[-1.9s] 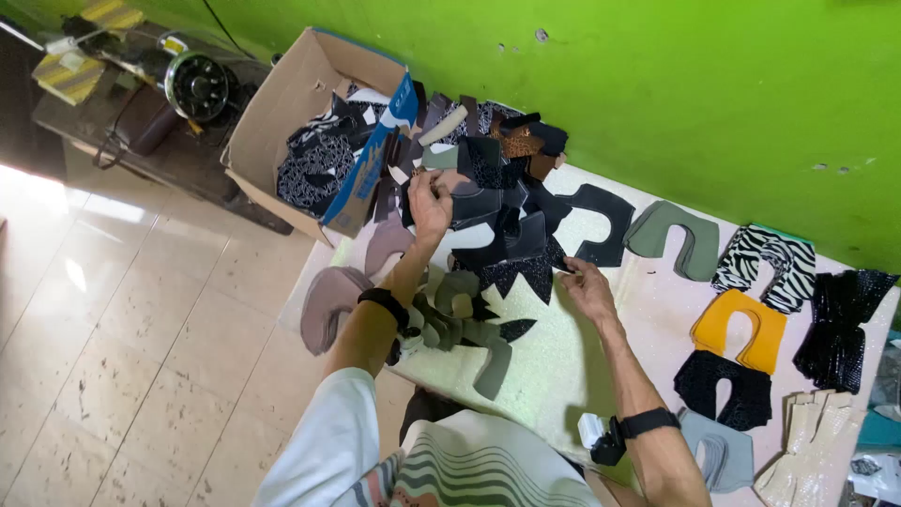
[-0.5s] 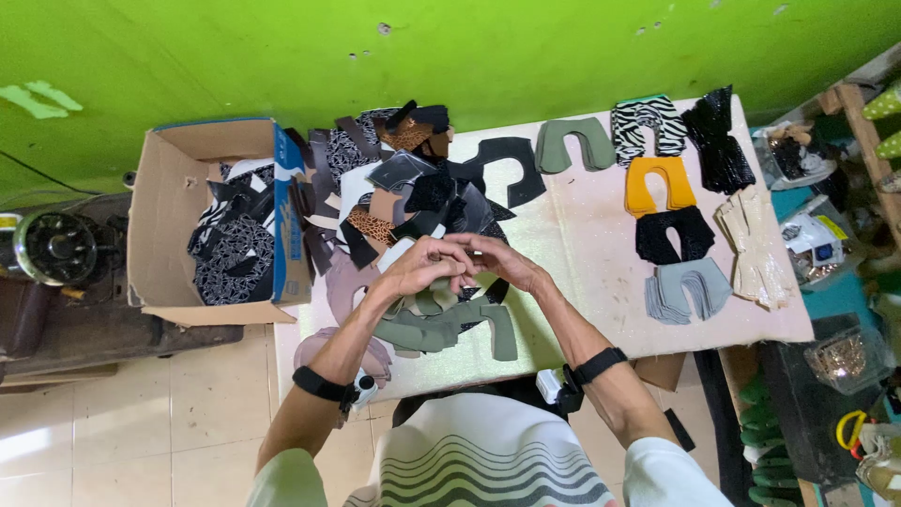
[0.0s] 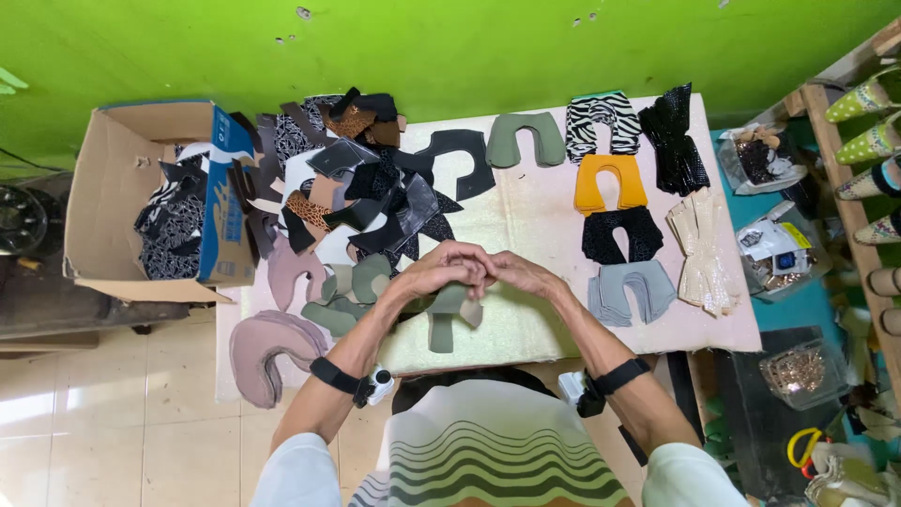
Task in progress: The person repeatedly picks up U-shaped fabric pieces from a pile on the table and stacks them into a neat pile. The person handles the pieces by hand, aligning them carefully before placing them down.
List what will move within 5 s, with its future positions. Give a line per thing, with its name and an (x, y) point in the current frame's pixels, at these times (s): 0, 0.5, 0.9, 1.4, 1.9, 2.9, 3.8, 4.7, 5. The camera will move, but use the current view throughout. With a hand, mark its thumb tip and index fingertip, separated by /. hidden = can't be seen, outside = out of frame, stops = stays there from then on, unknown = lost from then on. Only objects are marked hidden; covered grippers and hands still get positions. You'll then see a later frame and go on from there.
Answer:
green U-shaped fabric piece: (466, 294) (515, 298) (516, 282) (517, 278) (512, 278) (512, 278) hidden hidden hidden
green U-shaped fabric piece: (442, 313) (442, 313) (442, 313) (442, 313) (438, 333) (512, 311) (529, 274) (498, 291) (498, 291)
bunch of green and beige fabric pieces: (355, 293) (355, 293) (355, 293) (355, 293) (355, 293) (355, 293) (355, 293) (355, 293) (373, 312)
left hand: (473, 275)/(490, 276) (497, 289)/(498, 267) (479, 285)/(481, 268) (496, 326)/(500, 291) (435, 327)/(442, 310) (495, 316)/(496, 304) (494, 305)/(499, 287) (431, 290)/(418, 268) (358, 310)/(319, 296)
right hand: (483, 264)/(473, 286) (530, 290)/(519, 284) (547, 272)/(539, 259) (534, 308)/(543, 279) (508, 304)/(509, 286) (511, 310)/(511, 304) (545, 295)/(537, 273) (536, 293)/(536, 268) (518, 298)/(518, 274)

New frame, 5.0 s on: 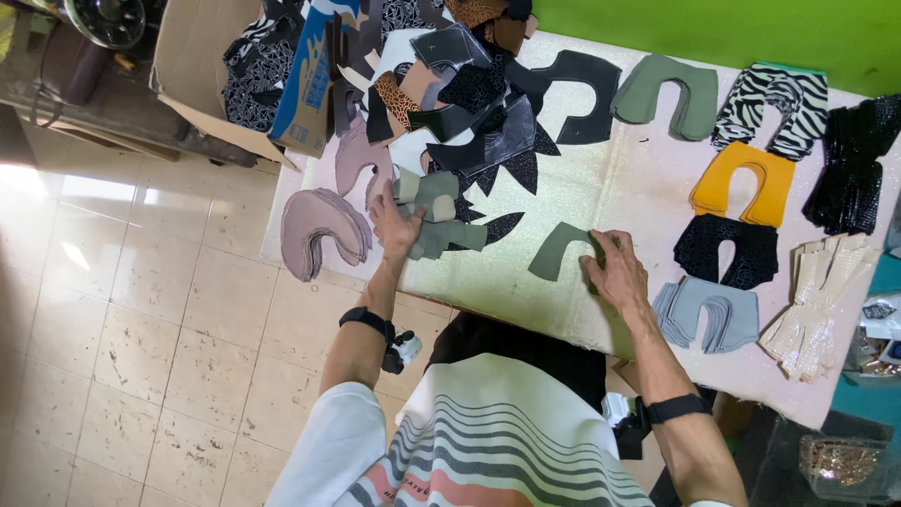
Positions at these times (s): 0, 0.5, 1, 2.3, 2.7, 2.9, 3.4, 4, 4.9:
bunch of green and beige fabric pieces: (429, 215) (481, 207) (507, 197) (474, 173) (481, 177) (480, 191) stops
green U-shaped fabric piece: hidden hidden hidden hidden (492, 151) (497, 158) (504, 139) (475, 119) (651, 277)
left hand: (416, 208)/(384, 179) (487, 177)/(502, 165) (501, 193)/(493, 168) (465, 162)/(445, 156) (444, 140)/(447, 150) (453, 154)/(454, 148) (448, 136)/(454, 115) (420, 133)/(444, 112) (547, 255)/(562, 266)
right hand: (583, 259)/(594, 234) (572, 263)/(583, 240) (585, 271)/(595, 247) (556, 220)/(573, 202) (548, 208)/(563, 191) (541, 202)/(556, 183) (523, 187)/(531, 165) (510, 184)/(516, 161) (601, 291)/(601, 293)

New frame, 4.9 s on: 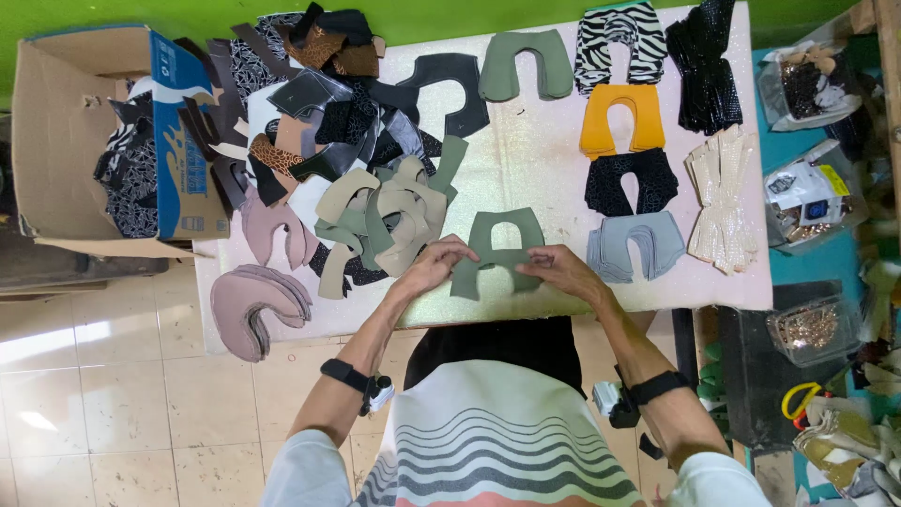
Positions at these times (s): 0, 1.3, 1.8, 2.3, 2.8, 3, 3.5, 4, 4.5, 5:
green U-shaped fabric piece: (497, 261) (523, 214) (518, 211) (488, 232) (488, 232) (488, 232) hidden hidden hidden hidden
green U-shaped fabric piece: hidden hidden hidden hidden (470, 222) (504, 241) (513, 231) (508, 232) (506, 233) (494, 234)
left hand: (459, 256)/(476, 262) (485, 256)/(479, 235) (499, 244)/(492, 219) (375, 205)/(358, 192) (449, 216)/(453, 202) (471, 238)/(473, 225) (482, 256)/(488, 237) (473, 254)/(477, 235) (466, 253)/(477, 234) (463, 264)/(469, 233)
right hand: (519, 270)/(523, 271) (530, 250)/(535, 231) (514, 240)/(519, 220) (470, 219)/(476, 193) (493, 231)/(491, 231) (519, 244)/(518, 227) (527, 255)/(528, 231) (522, 257)/(525, 231) (519, 262)/(526, 236) (525, 272)/(519, 231)

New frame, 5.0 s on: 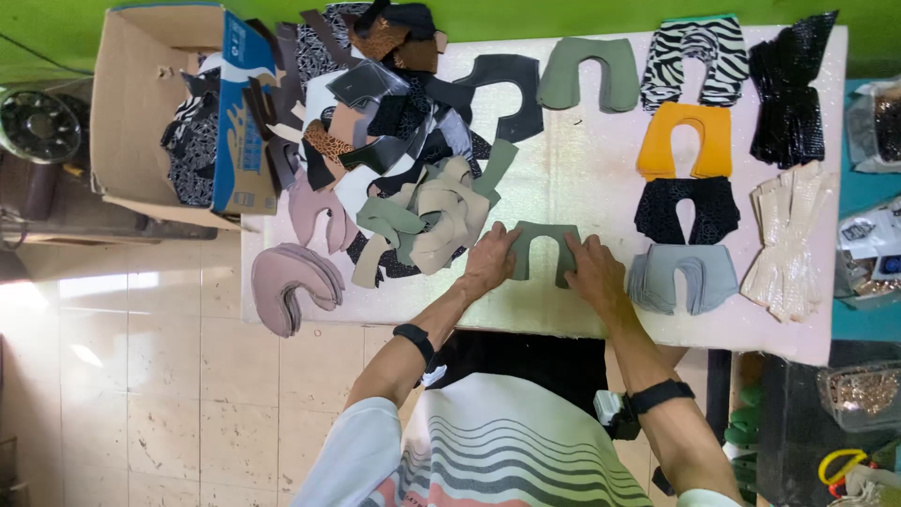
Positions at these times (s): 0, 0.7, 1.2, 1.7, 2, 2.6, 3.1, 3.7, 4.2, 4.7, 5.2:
green U-shaped fabric piece: (543, 234) (512, 243) (512, 243) hidden hidden hidden hidden hidden hidden hidden hidden
green U-shaped fabric piece: hidden (387, 210) (514, 217) (552, 230) (553, 232) (554, 236) (547, 229) stops
green U-shaped fabric piece: hidden hidden hidden hidden hidden hidden hidden (480, 251) (480, 250) (472, 273) (477, 279)
left hand: (505, 259)/(516, 229) (394, 196)/(391, 187) (496, 227)/(500, 199) (520, 251)/(531, 226) (523, 262)/(532, 230) (518, 262)/(525, 230) (489, 265)/(500, 238) (466, 243)/(456, 227) (437, 262)/(440, 248) (470, 275)/(474, 271) (474, 290)/(479, 285)
right hand: (568, 277)/(569, 234) (504, 231)/(508, 204) (537, 211)/(536, 211) (570, 259)/(569, 234) (567, 266)/(570, 235) (576, 269)/(576, 239) (570, 273)/(565, 239) (512, 256)/(510, 235) (497, 256)/(495, 237) (482, 264)/(465, 224) (488, 264)/(462, 242)

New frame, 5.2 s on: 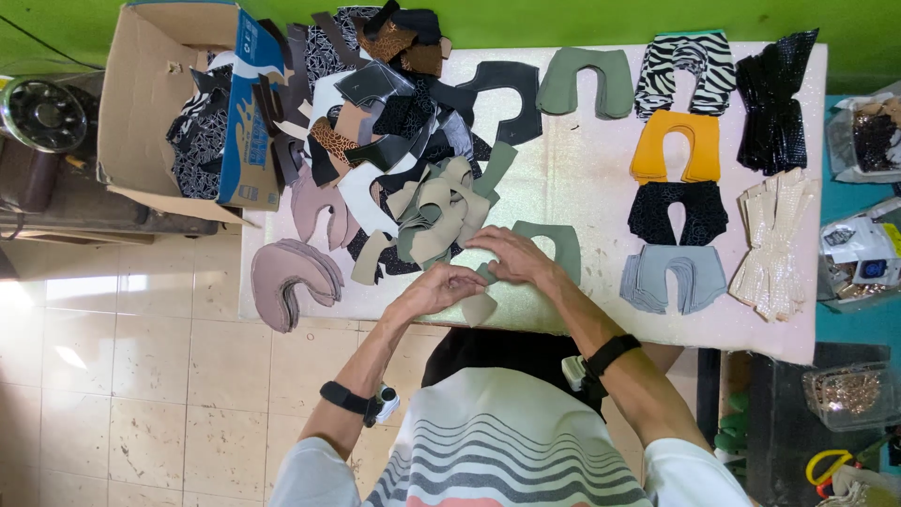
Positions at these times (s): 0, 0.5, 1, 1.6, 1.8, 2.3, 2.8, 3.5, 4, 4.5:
green U-shaped fabric piece: (481, 283) (468, 271) (486, 277) (536, 252) (563, 243) (576, 235) (579, 235) (568, 235) stops
left hand: (480, 292)/(484, 288) (456, 228)/(461, 219) (433, 289)/(437, 262) (507, 253)/(511, 231) (516, 255)/(520, 221) (524, 261)/(531, 241) (526, 263)/(529, 241) (525, 281)/(531, 235) (495, 240)/(477, 213) (482, 202)/(480, 195)
right hand: (492, 269)/(467, 247) (472, 278)/(450, 271) (483, 284)/(466, 290) (555, 263)/(546, 254) (574, 252)/(576, 238) (577, 265)/(578, 241) (579, 265)/(580, 240) (557, 262)/(555, 238) (542, 250)/(546, 231) (533, 246)/(535, 231)

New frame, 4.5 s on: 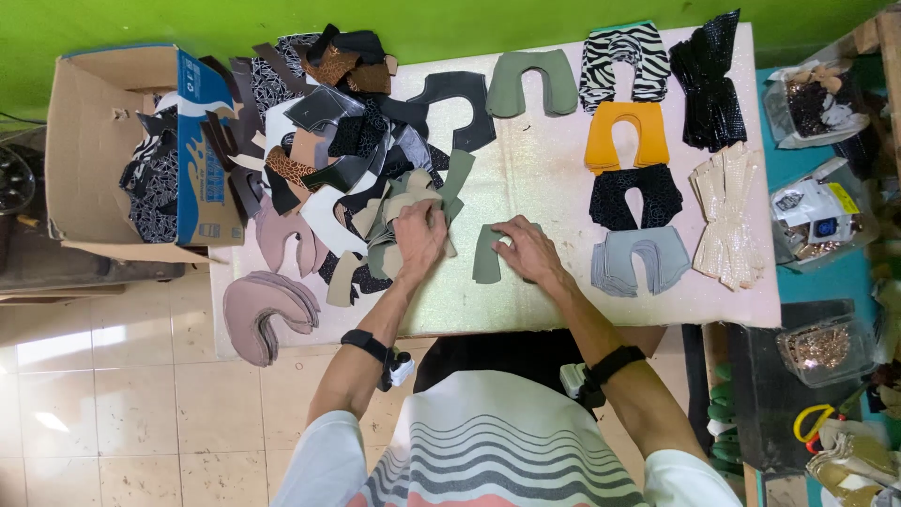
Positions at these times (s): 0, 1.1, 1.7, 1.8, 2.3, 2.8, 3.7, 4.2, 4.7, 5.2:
green U-shaped fabric piece: (424, 211) (510, 244) (523, 236) (524, 235) (523, 237) (508, 239) (508, 239) (508, 239) (508, 239) hidden
green U-shaped fabric piece: hidden hidden hidden hidden hidden hidden (401, 234) (459, 223) (520, 240) (518, 238)
left hand: (438, 209)/(435, 203) (483, 256)/(492, 238) (489, 261)/(495, 239) (486, 261)/(493, 238) (487, 263)/(493, 237) (484, 260)/(478, 238) (417, 239)/(419, 230) (433, 212)/(427, 195) (492, 266)/(497, 237) (490, 261)/(490, 235)
right hand: (494, 246)/(495, 230) (532, 265)/(525, 246) (540, 268)/(537, 239) (540, 268)/(538, 239) (538, 278)/(539, 241) (532, 301)/(541, 235) (461, 253)/(471, 218) (487, 233)/(484, 219) (544, 263)/(539, 241) (536, 258)/(539, 232)

